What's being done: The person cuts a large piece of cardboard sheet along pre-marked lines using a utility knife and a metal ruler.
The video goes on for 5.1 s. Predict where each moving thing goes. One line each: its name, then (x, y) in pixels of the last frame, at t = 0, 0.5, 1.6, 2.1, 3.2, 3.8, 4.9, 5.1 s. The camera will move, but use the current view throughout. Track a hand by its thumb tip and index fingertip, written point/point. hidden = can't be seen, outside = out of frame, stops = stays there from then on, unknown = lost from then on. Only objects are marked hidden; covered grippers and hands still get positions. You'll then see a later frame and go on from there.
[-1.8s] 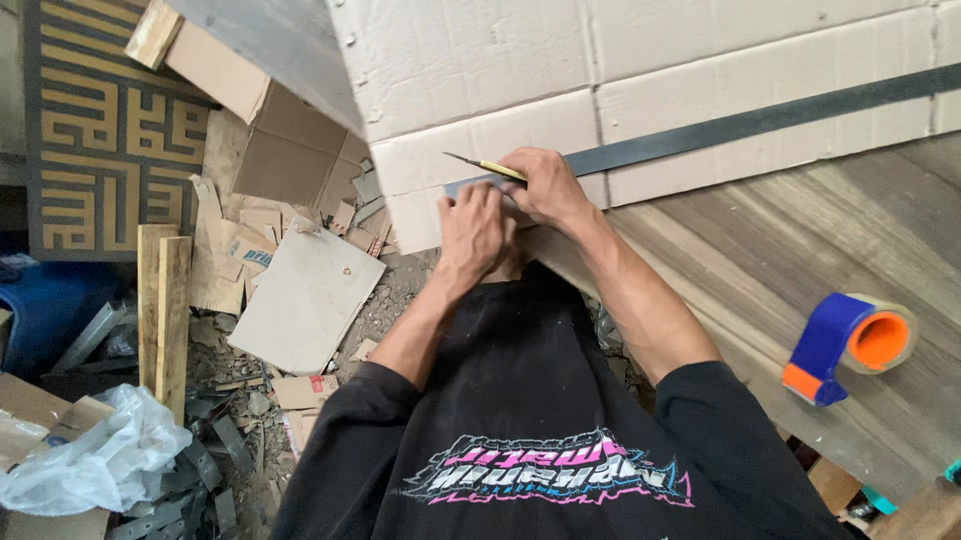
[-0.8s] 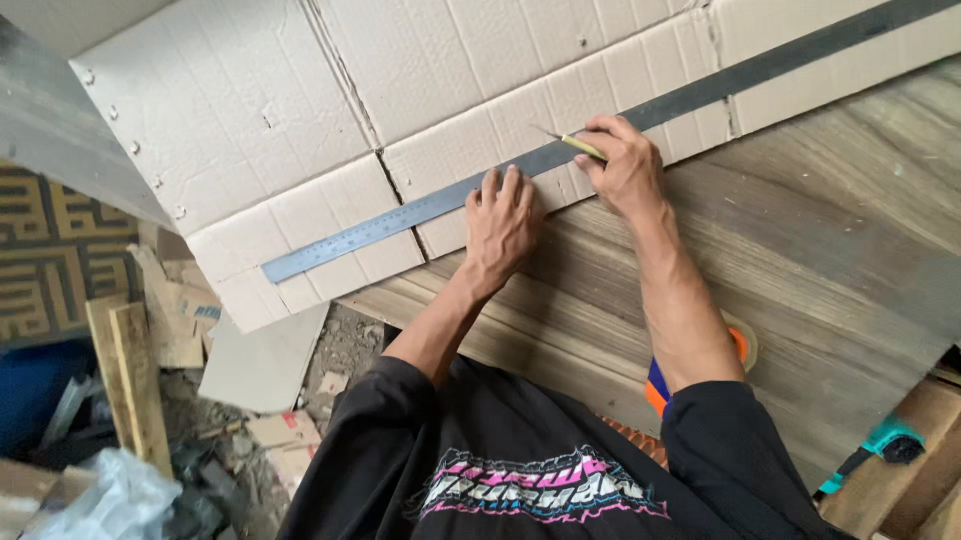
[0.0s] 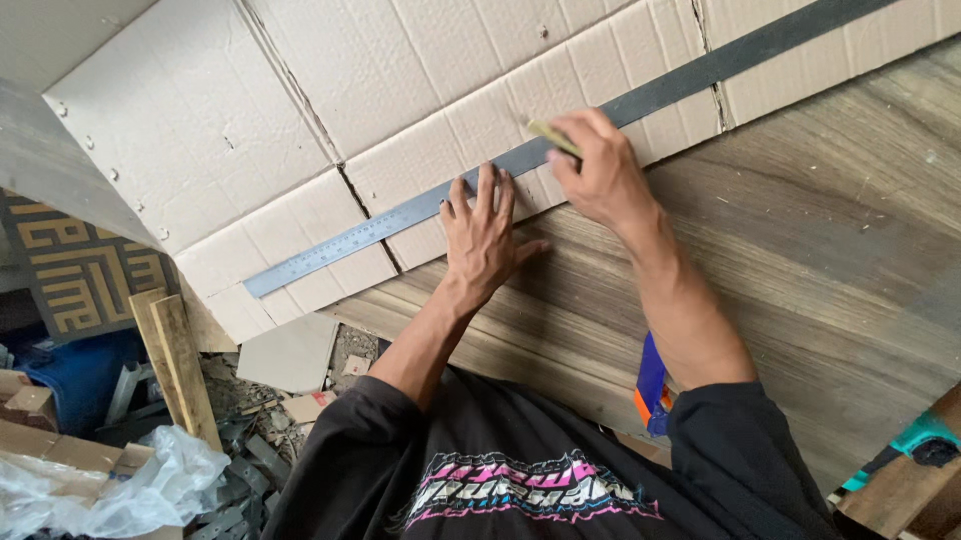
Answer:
yellow utility knife: (559, 141) (584, 135) (567, 207) (563, 206) (568, 208) (555, 204) (524, 125) (518, 139)
right hand: (549, 156)/(547, 132) (621, 146)/(590, 102) (531, 179)/(525, 164) (529, 178)/(523, 166) (529, 179)/(526, 168) (529, 175)/(525, 166) (518, 148)/(522, 151) (512, 154)/(523, 154)

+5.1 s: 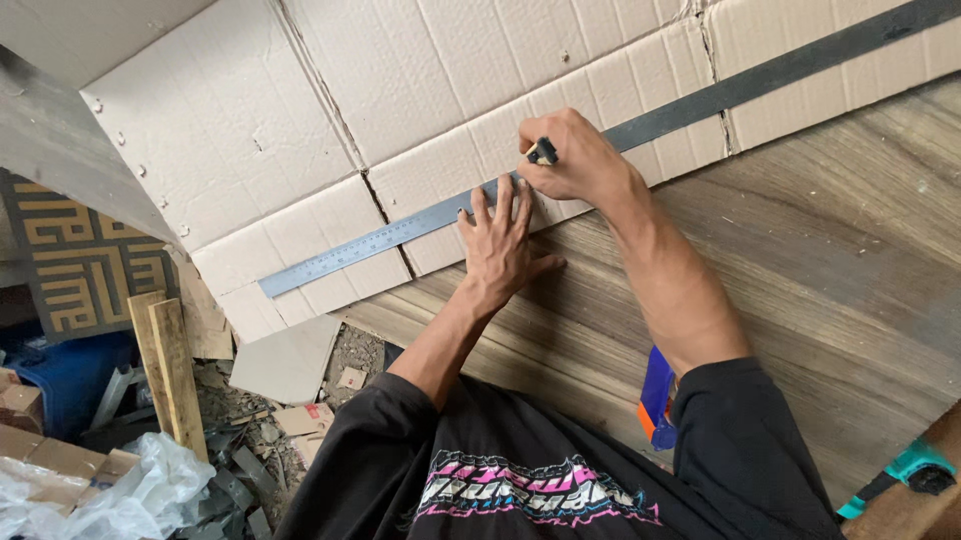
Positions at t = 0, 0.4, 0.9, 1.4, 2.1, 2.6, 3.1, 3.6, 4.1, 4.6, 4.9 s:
yellow utility knife: (539, 152) (630, 137) (593, 178) (486, 261) (282, 272) (305, 264) (311, 248) (303, 254) (308, 252) (313, 250) (317, 247)
long metal ruler: (634, 132) (635, 130) (634, 136) (569, 159) (465, 221) (482, 215) stops
left hand: (559, 268)/(522, 188) (555, 270)/(522, 189) (543, 277)/(510, 195) (447, 276)/(408, 235) (342, 314)/(295, 282) (342, 306)/(300, 278) stops
right hand: (533, 166)/(543, 166) (567, 138)/(563, 127) (552, 148)/(562, 136) (452, 231)/(453, 215) (272, 270)/(252, 230) (289, 272)/(282, 262) (294, 261)/(294, 253) (288, 266)/(283, 256) (293, 259)/(288, 253) (297, 260)/(294, 254) (300, 259)/(298, 251)

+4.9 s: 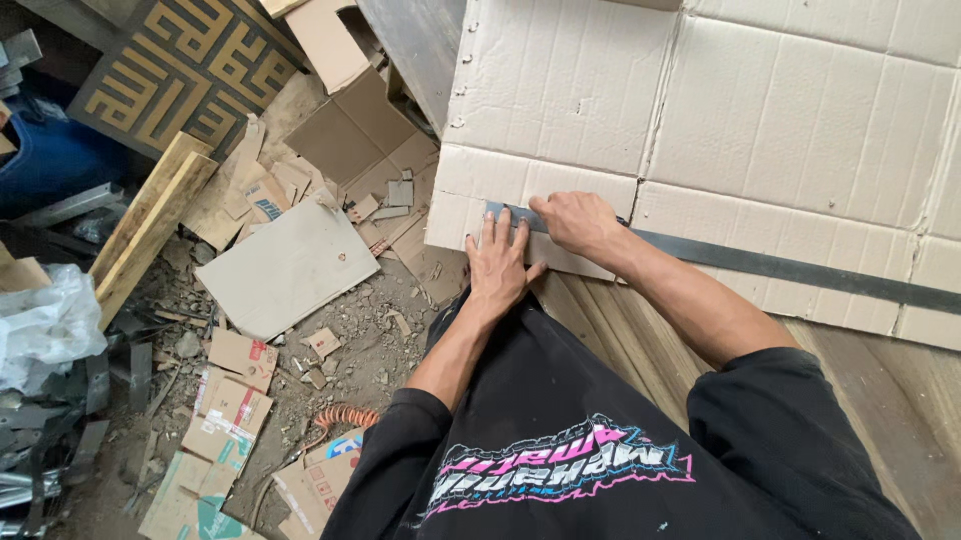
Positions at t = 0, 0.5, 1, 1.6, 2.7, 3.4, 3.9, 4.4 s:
yellow utility knife: (566, 213) (577, 215) (586, 217) (601, 221) (617, 225) (637, 228) (644, 229) (651, 229)
left hand: (544, 267)/(524, 224) (543, 266)/(528, 223) (543, 265)/(531, 223) (542, 265)/(530, 223) (588, 316)/(574, 237) (594, 304)/(577, 234) (598, 306)/(579, 232) (609, 316)/(580, 234)
right hand: (548, 213)/(539, 205) (562, 215)/(548, 207) (570, 216)/(556, 206) (590, 220)/(575, 216) (604, 223)/(593, 222) (620, 223)/(609, 225) (634, 227)/(618, 225) (637, 227)/(621, 226)

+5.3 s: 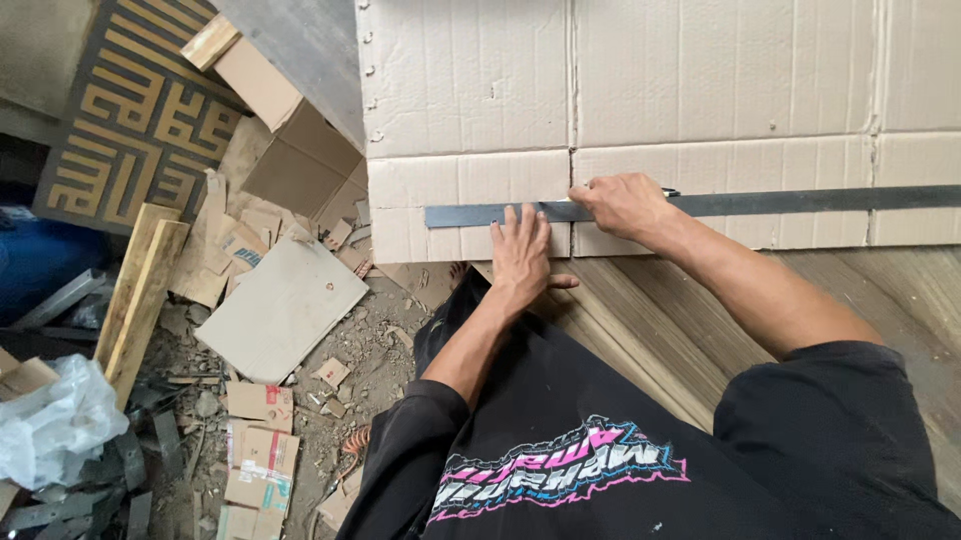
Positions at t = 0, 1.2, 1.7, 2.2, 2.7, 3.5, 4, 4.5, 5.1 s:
yellow utility knife: (610, 197) (634, 198) (641, 200) (642, 199) (658, 198) (624, 210) (629, 201) (617, 201) (621, 201)
long metal ruler: (739, 202) (749, 202) (752, 198) (748, 197) (746, 196) (746, 197) (755, 200) (766, 199) (770, 200)
left hand: (578, 286)/(543, 218) (563, 262)/(562, 215) (563, 246)/(576, 213) (558, 246)/(572, 213) (556, 239)/(570, 213) (574, 276)/(564, 211) (595, 284)/(580, 211) (605, 294)/(596, 210) (610, 292)/(598, 210)
right hand: (595, 199)/(584, 201) (615, 201)/(600, 201) (619, 204)/(605, 202) (623, 203)/(604, 201) (636, 204)/(618, 200) (609, 212)/(615, 189) (608, 208)/(619, 187) (603, 208)/(612, 183) (617, 213)/(614, 193)

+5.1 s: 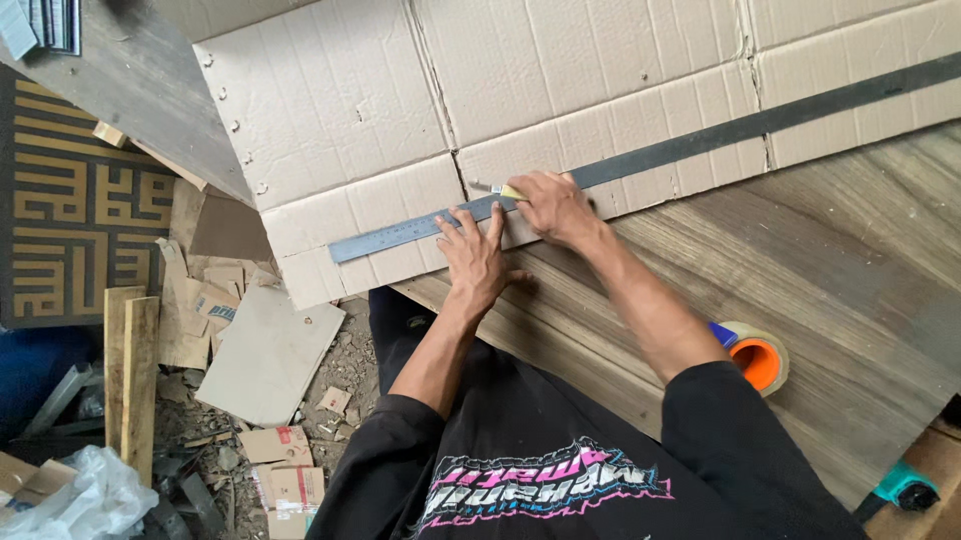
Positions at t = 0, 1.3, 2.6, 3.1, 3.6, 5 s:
yellow utility knife: (517, 191) (547, 172) (541, 176) (557, 169) (584, 164) (621, 156)
long metal ruler: (653, 156) (648, 154) (650, 154) (653, 151) (655, 154) (680, 147)
left hand: (530, 282)/(496, 206) (526, 281)/(497, 203) (528, 282)/(497, 205) (528, 276)/(498, 204) (526, 277)/(498, 204) (543, 229)/(548, 190)
right hand: (516, 204)/(509, 184) (503, 185)/(514, 189) (497, 187)/(515, 194) (514, 181)/(534, 190) (537, 176)/(555, 185) (577, 166)/(582, 175)

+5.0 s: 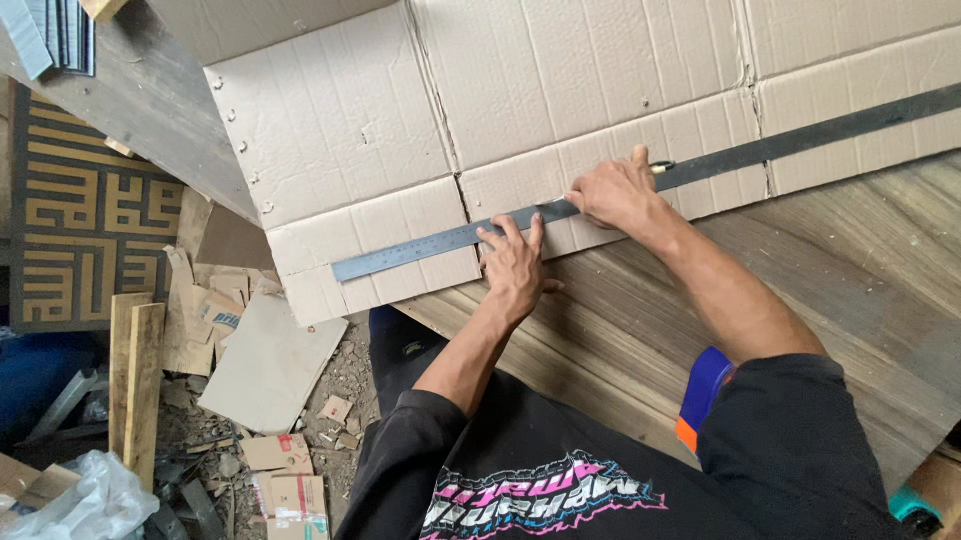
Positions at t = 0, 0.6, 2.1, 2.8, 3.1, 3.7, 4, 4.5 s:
yellow utility knife: (616, 181) (626, 176) (667, 165) (681, 162) (686, 159) (695, 159) (670, 162) (655, 175)
left hand: (537, 252)/(543, 214) (535, 236)/(536, 217) (555, 238)/(567, 204) (561, 230)/(566, 204) (562, 239)/(565, 208) (568, 260)/(561, 209) (561, 237)/(564, 204) (566, 283)/(551, 218)
right hand: (572, 191)/(577, 199) (582, 187)/(588, 197) (622, 175)/(628, 189) (631, 174)/(636, 185) (636, 175)/(641, 185) (642, 170)/(646, 179) (647, 184)/(661, 178) (634, 210)/(648, 179)

